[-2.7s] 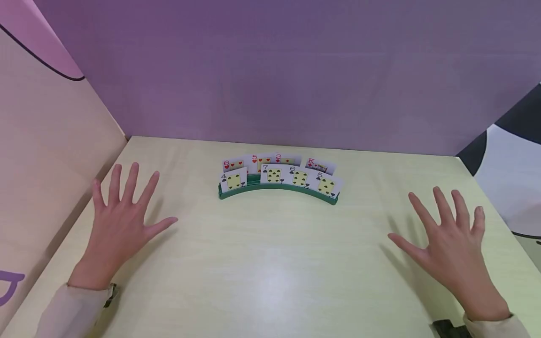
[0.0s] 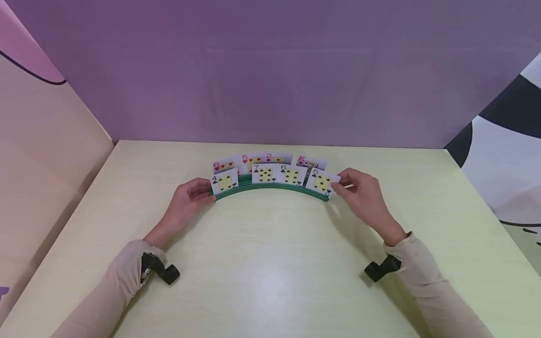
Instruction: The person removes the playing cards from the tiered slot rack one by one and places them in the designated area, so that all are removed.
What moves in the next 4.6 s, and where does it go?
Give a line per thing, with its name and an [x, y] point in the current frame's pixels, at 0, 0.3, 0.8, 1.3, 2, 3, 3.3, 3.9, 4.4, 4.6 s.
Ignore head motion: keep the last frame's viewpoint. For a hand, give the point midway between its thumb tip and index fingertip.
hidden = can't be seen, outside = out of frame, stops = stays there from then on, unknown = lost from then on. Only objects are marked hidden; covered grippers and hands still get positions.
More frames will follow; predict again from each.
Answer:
five of spades playing card: [322, 184] [325, 182] [330, 173] [353, 149] [349, 160] [343, 177] [343, 181] [343, 183] stops
right hand: [342, 183] [345, 181] [350, 171] [373, 146] [365, 157] [362, 174] [362, 178] stops

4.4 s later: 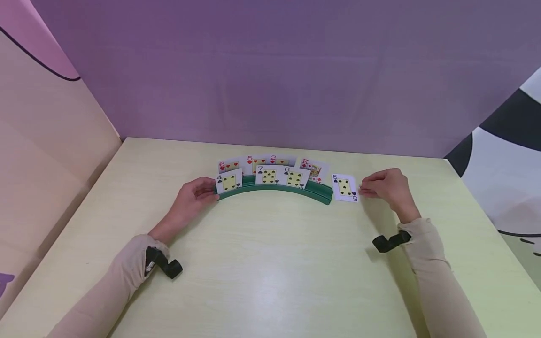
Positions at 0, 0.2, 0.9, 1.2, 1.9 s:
right hand: [369, 183] [368, 182] [358, 171] [350, 168] [322, 166]

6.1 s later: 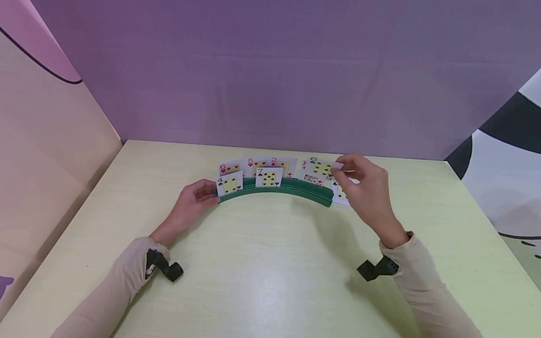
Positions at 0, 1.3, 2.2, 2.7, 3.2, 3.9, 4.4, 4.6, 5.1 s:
six of spades playing card: [322, 169] [366, 173] [375, 190] [375, 193] stops
right hand: [342, 168] [384, 162] [394, 183] [394, 186] [396, 186] [397, 179] [384, 168] [379, 167] [364, 160]

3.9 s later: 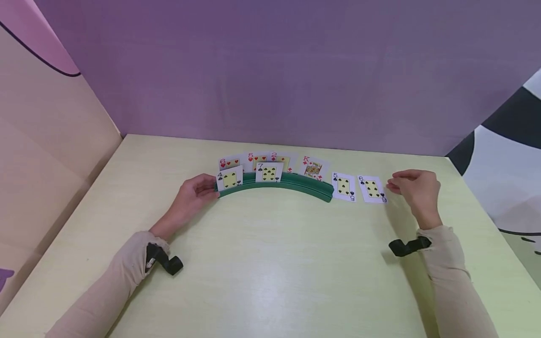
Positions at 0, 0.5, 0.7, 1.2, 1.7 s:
right hand: [398, 175] [385, 164] [380, 163] [365, 156] [329, 158]

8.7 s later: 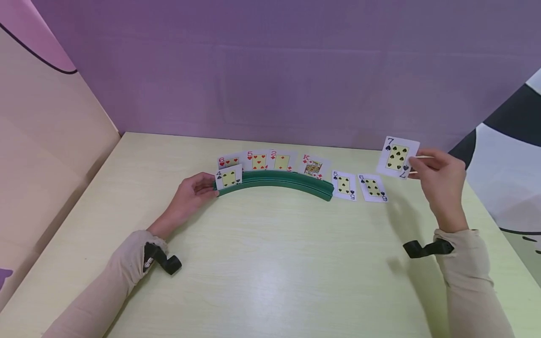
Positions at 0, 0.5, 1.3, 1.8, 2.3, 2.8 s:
seven of spades playing card: [397, 158] [403, 167] [403, 180] [403, 188] stops
right hand: [417, 157] [421, 163] [419, 175] [420, 183] [418, 188] [417, 192]

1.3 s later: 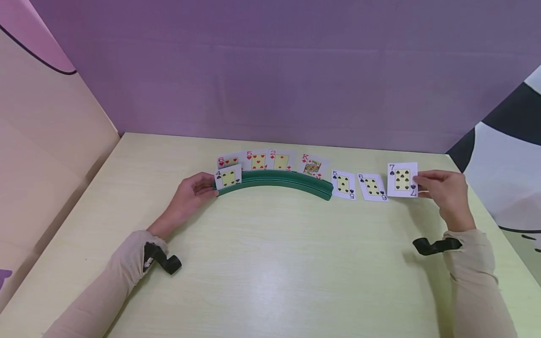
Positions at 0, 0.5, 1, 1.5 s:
seven of spades playing card: [402, 179] [403, 188] stops
right hand: [418, 174] [419, 182] [417, 187] [416, 191]

